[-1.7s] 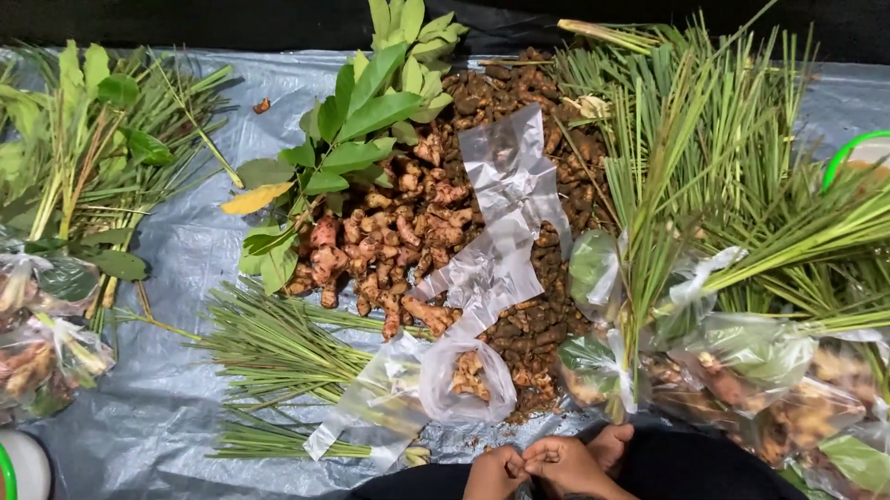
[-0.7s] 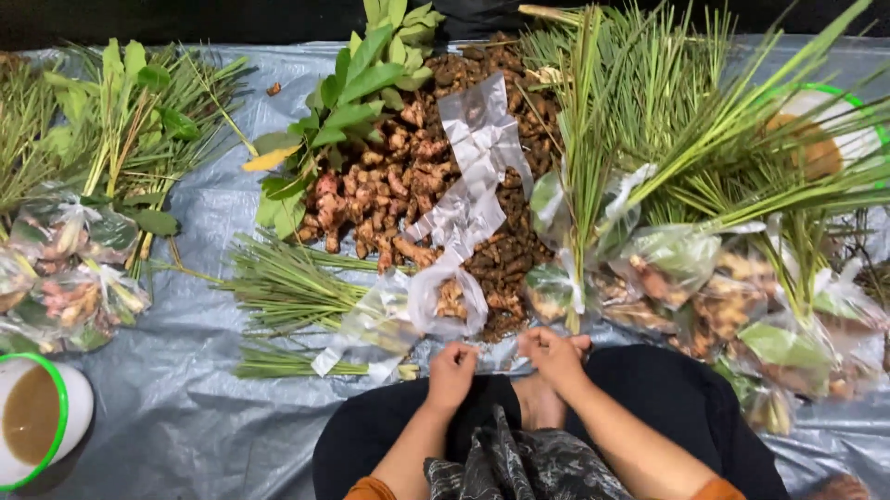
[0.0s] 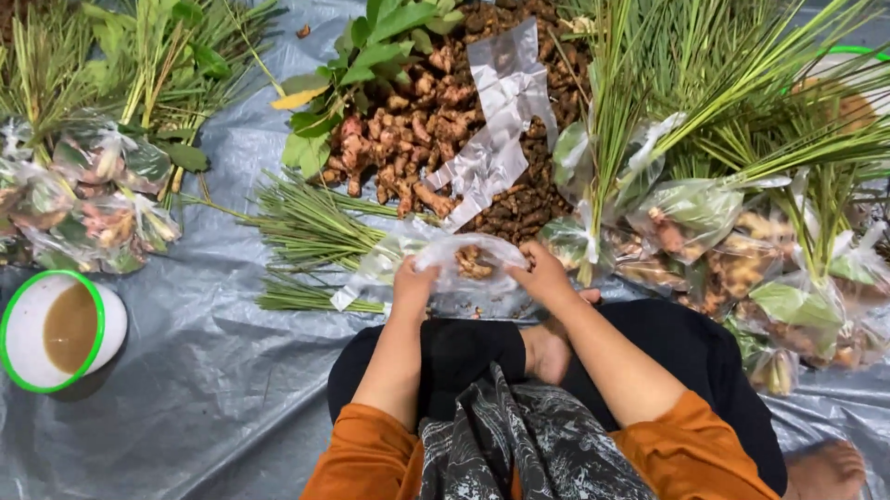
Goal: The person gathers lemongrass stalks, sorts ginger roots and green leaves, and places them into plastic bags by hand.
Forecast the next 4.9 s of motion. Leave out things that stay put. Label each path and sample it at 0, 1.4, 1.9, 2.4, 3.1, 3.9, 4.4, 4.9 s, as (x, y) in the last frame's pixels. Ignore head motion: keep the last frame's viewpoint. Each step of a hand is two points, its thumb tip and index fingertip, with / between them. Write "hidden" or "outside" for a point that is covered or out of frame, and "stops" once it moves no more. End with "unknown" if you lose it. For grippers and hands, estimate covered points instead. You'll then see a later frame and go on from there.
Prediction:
clear plastic bag with ginger pieces: (470, 264) (476, 300) (452, 299) (444, 304) (453, 297) (442, 303) (436, 305) (498, 292)
small ginger piece: hidden hidden hidden hidden hidden (513, 250) (505, 243) (527, 232)
left hand: (435, 265)/(429, 261) (464, 312)/(438, 296) (427, 321)/(417, 328) (421, 317)/(414, 326) (424, 312)/(415, 322) (410, 309)/(412, 319) (389, 302)/(396, 284) (481, 314)/(482, 281)
right hand: (509, 265)/(516, 256) (502, 312)/(523, 284) (485, 307)/(485, 296) (447, 300)/(445, 303) (473, 318)/(476, 300) (505, 281)/(512, 262) (504, 251)/(520, 231) (534, 241)/(551, 224)

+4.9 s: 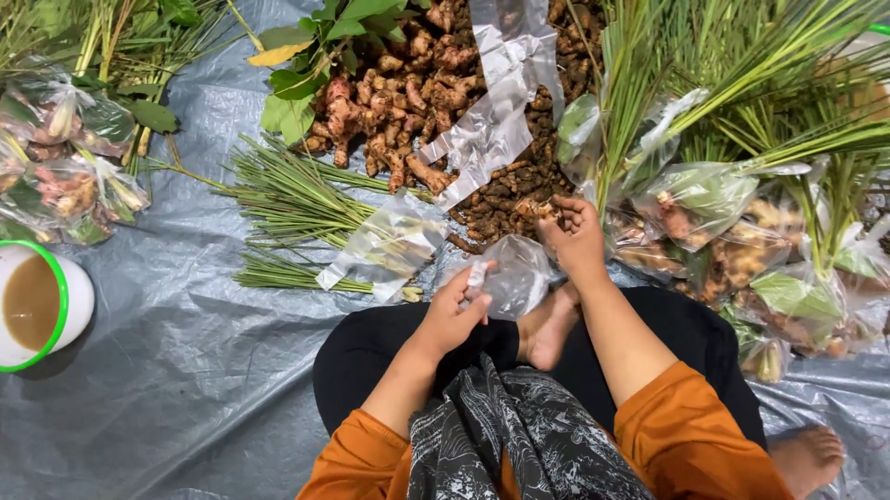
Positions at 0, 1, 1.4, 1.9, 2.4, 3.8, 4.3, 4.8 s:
clear plastic bag with ginger pieces: (508, 276) (505, 281) (490, 283) (475, 277) (475, 277) (475, 277) (475, 277) (476, 286)
flat empty clear plastic bag: (388, 247) (388, 247) (388, 247) (388, 247) (389, 238) (277, 268) stops
left hand: (488, 299)/(489, 263) (465, 292)/(471, 277) (454, 294)/(457, 280) (405, 274)/(409, 271) (377, 241)/(360, 225) (361, 222)/(334, 211) (385, 188)/(385, 190) (315, 38)/(294, 23)
right hand: (545, 220)/(563, 201) (545, 272)/(543, 240) (533, 268)/(525, 257) (565, 295)/(565, 283) (586, 274)/(584, 270) (596, 275)/(589, 278) (533, 297)/(540, 304) (511, 315)/(518, 311)

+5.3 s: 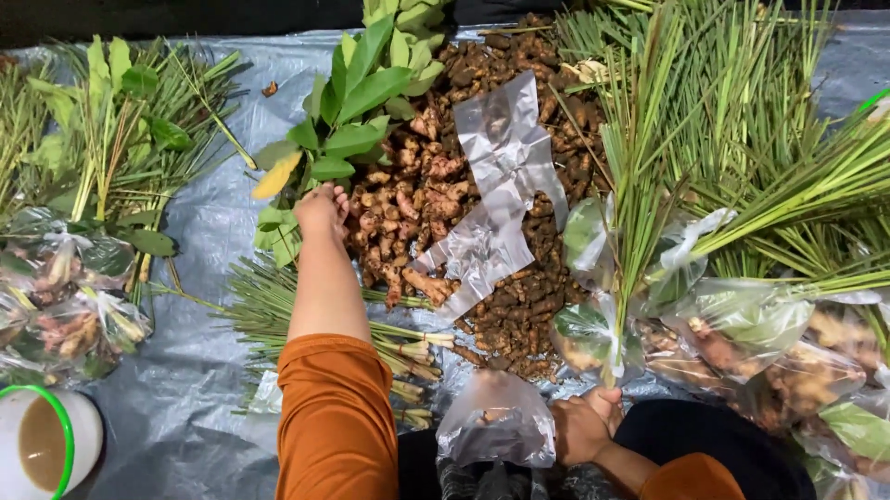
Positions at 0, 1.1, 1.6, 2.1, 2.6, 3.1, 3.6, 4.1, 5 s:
clear plastic bag with ginger pieces: (496, 421) (491, 416) (491, 415) (495, 400) (501, 389) (521, 430) stops
sprig with broad green leaves: (348, 111) (361, 108) (354, 128) (309, 153) (332, 202) (493, 311) (520, 358) (562, 416) (563, 421)
left hand: (324, 185)/(331, 184) (346, 211)/(330, 199) (344, 226)/(362, 223) (349, 288)/(358, 291) (342, 408)/(356, 409) outside outside outside outside
right hand: (547, 443)/(544, 423) (544, 430)/(547, 420) (541, 424)/(544, 417) (539, 408)/(543, 396) (559, 375)/(559, 395) outside outside outside outside

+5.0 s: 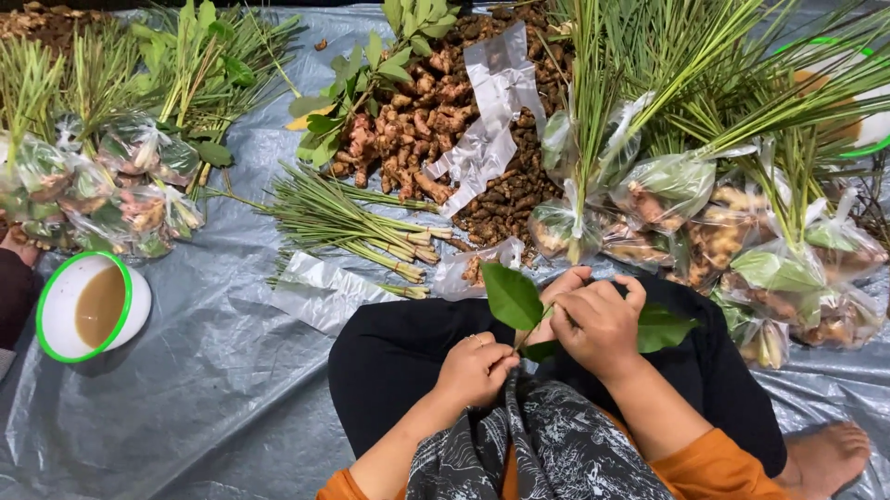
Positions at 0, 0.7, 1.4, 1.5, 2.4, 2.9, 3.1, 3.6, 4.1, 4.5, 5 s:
sprig with broad green leaves: (526, 331) (396, 204) (375, 71) stops
bunch of loose broad green leaves: (654, 328) (610, 243) (553, 184) (538, 183) (481, 272) (438, 264) (455, 276) (507, 252) (469, 287) (473, 290) (468, 282)
left hand: (518, 361)/(511, 358) (387, 234)/(393, 225) (413, 87)/(403, 64) (463, 116)/(454, 86) (413, 241)/(424, 259) (417, 256)/(441, 253) (419, 255)/(447, 255) (448, 274)/(410, 254) (441, 272)/(443, 272) (445, 274)/(446, 270) (445, 277)/(431, 249)
right hand: (554, 298)/(553, 299) (668, 238)/(674, 226) (612, 214)/(614, 203) (596, 205)/(598, 194) (476, 326)/(484, 276) (440, 322)/(436, 254) (454, 305)/(446, 288) (480, 241)/(468, 232) (491, 279)/(489, 280) (488, 287)/(498, 285) (474, 289)/(478, 283)

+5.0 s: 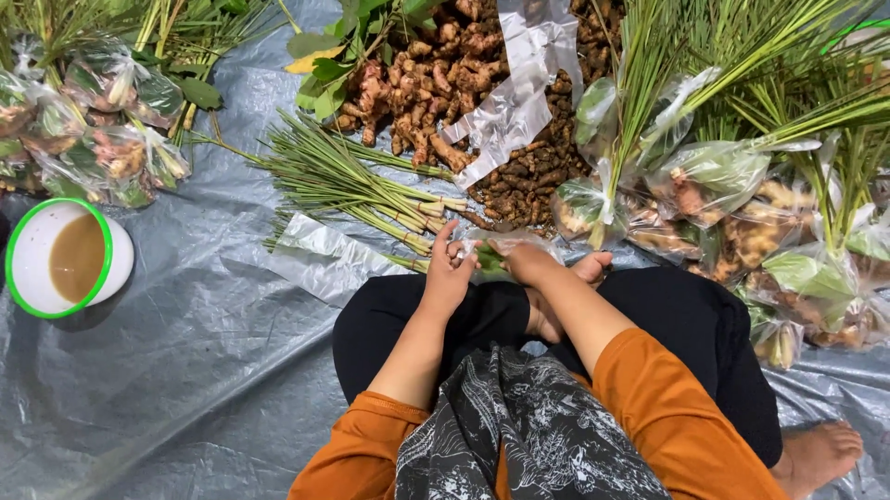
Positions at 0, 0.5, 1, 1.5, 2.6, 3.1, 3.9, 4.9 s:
clear plastic bag with ginger pieces: (501, 256) (505, 257) (518, 259) (518, 259) (529, 259) (560, 262) (538, 259) (559, 278)
bunch of loose broad green leaves: (489, 257) (504, 257) (518, 261) (518, 261) (524, 263) hidden hidden hidden
small bunch of lemongrass stalks: (387, 256) (387, 256) (387, 256) (381, 245) (405, 250) (532, 258) (509, 238) (564, 223)
left hand: (472, 257)/(457, 224) (467, 263)/(443, 219) (395, 235)/(397, 231) (407, 224)/(395, 238) (485, 250)/(484, 251) (554, 254)/(557, 250) (483, 252)/(478, 256) (562, 284)/(559, 287)
right hand: (496, 266)/(500, 258) (538, 257)/(543, 258) (615, 265)/(613, 250) (644, 265)/(642, 261) (552, 276)/(574, 270) (584, 266)/(583, 269) (564, 277)/(564, 267) (549, 265)/(578, 244)

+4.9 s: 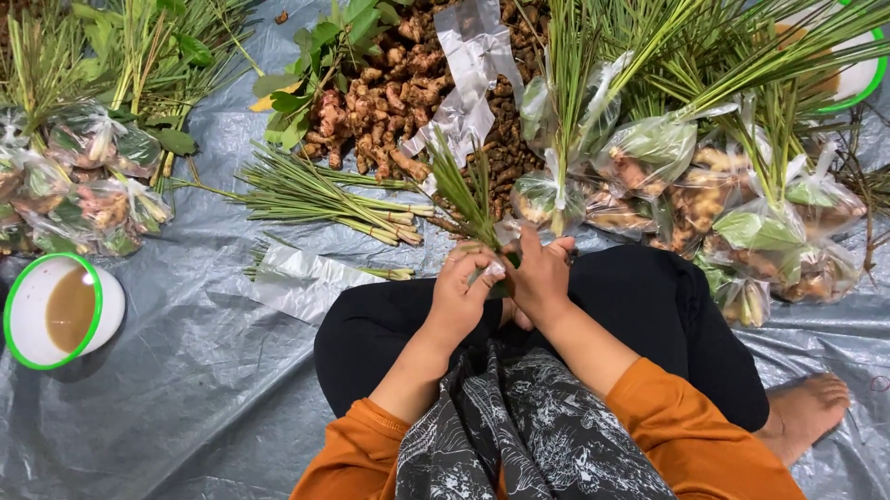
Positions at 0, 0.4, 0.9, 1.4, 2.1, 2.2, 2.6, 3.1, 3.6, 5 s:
clear plastic bag with ginger pieces: (502, 265) (492, 268) (486, 281) (485, 290) (485, 296) (486, 296) (485, 295) (486, 300) (492, 303) (483, 289)
small bunch of lemongrass stalks: (463, 201) (445, 193) (432, 198) (447, 199) (446, 209) (444, 206) (442, 204) (449, 201) (436, 207) (433, 207)
left hand: (499, 267)/(497, 271) (483, 263)/(483, 266) (462, 260)/(470, 249) (454, 263)/(471, 255) (465, 267)/(470, 266) (461, 263)/(463, 262) (465, 274)/(478, 266) (484, 273)/(495, 284) (487, 297)/(500, 291) (448, 257)/(439, 281)
right hand: (497, 256)/(520, 233) (480, 271)/(497, 238) (499, 269)/(491, 261) (498, 274)/(487, 256) (501, 275)/(484, 268) (501, 275)/(485, 272) (500, 277)/(487, 267) (498, 291)/(486, 272) (503, 271)/(506, 274) (493, 278)/(507, 278)

